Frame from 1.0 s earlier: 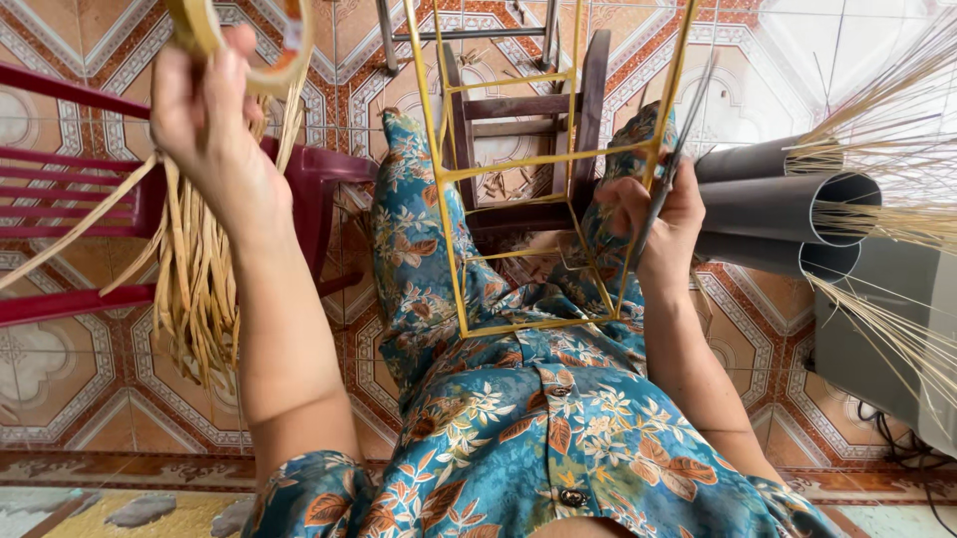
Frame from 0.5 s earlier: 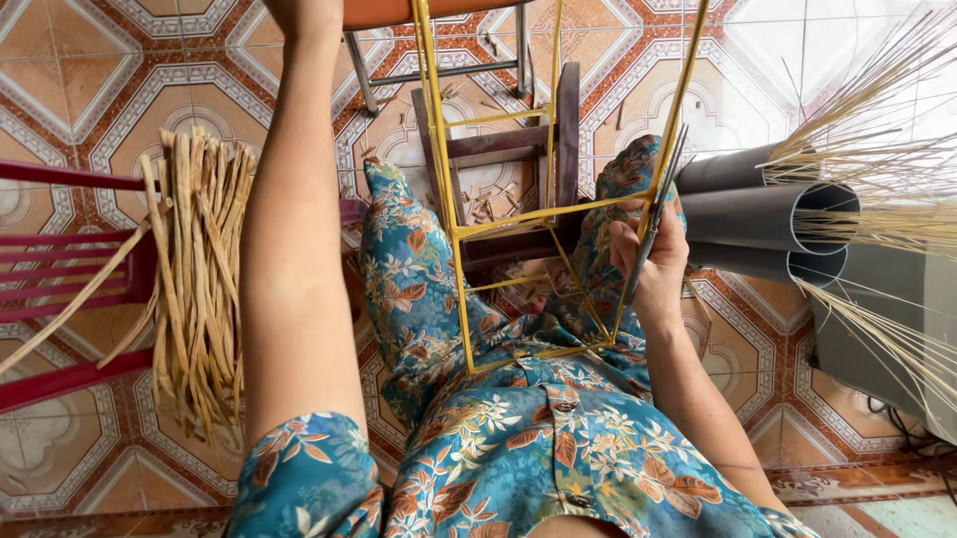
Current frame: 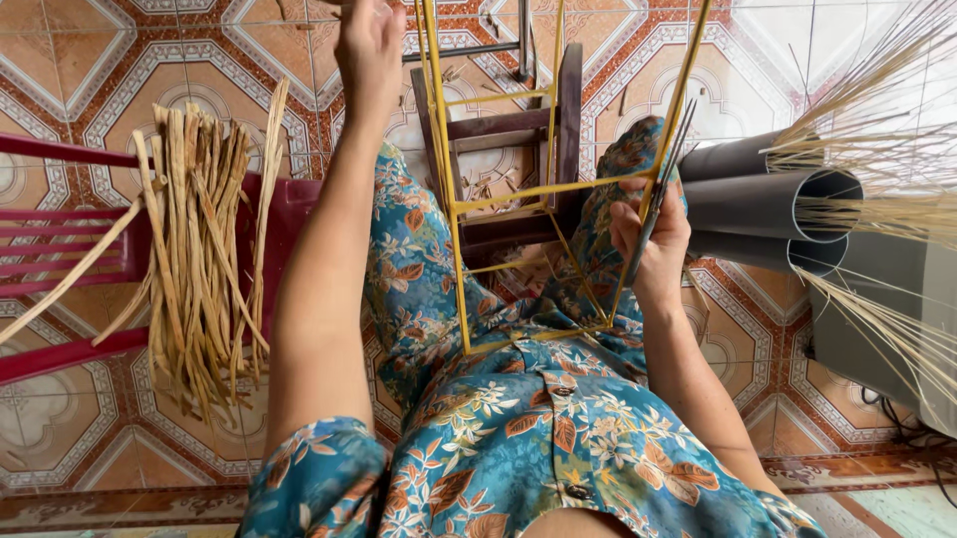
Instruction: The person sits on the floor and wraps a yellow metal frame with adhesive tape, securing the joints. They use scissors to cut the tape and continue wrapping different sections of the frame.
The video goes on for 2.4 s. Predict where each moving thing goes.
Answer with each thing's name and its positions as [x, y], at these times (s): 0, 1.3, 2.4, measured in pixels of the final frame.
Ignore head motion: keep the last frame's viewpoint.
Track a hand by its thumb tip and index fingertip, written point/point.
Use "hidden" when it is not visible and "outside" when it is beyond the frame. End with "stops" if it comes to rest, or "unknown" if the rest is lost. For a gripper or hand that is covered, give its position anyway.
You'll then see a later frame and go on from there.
yellow metal frame: [546, 182] [563, 227] [522, 190]
dark metal scissors: [658, 194] [838, 248] [720, 255]
left hand: [406, 27]/[392, 2] [402, 167]/[401, 150] [465, 276]/[454, 273]
right hand: [615, 205]/[626, 186] [819, 211]/[885, 189] [691, 262]/[700, 236]

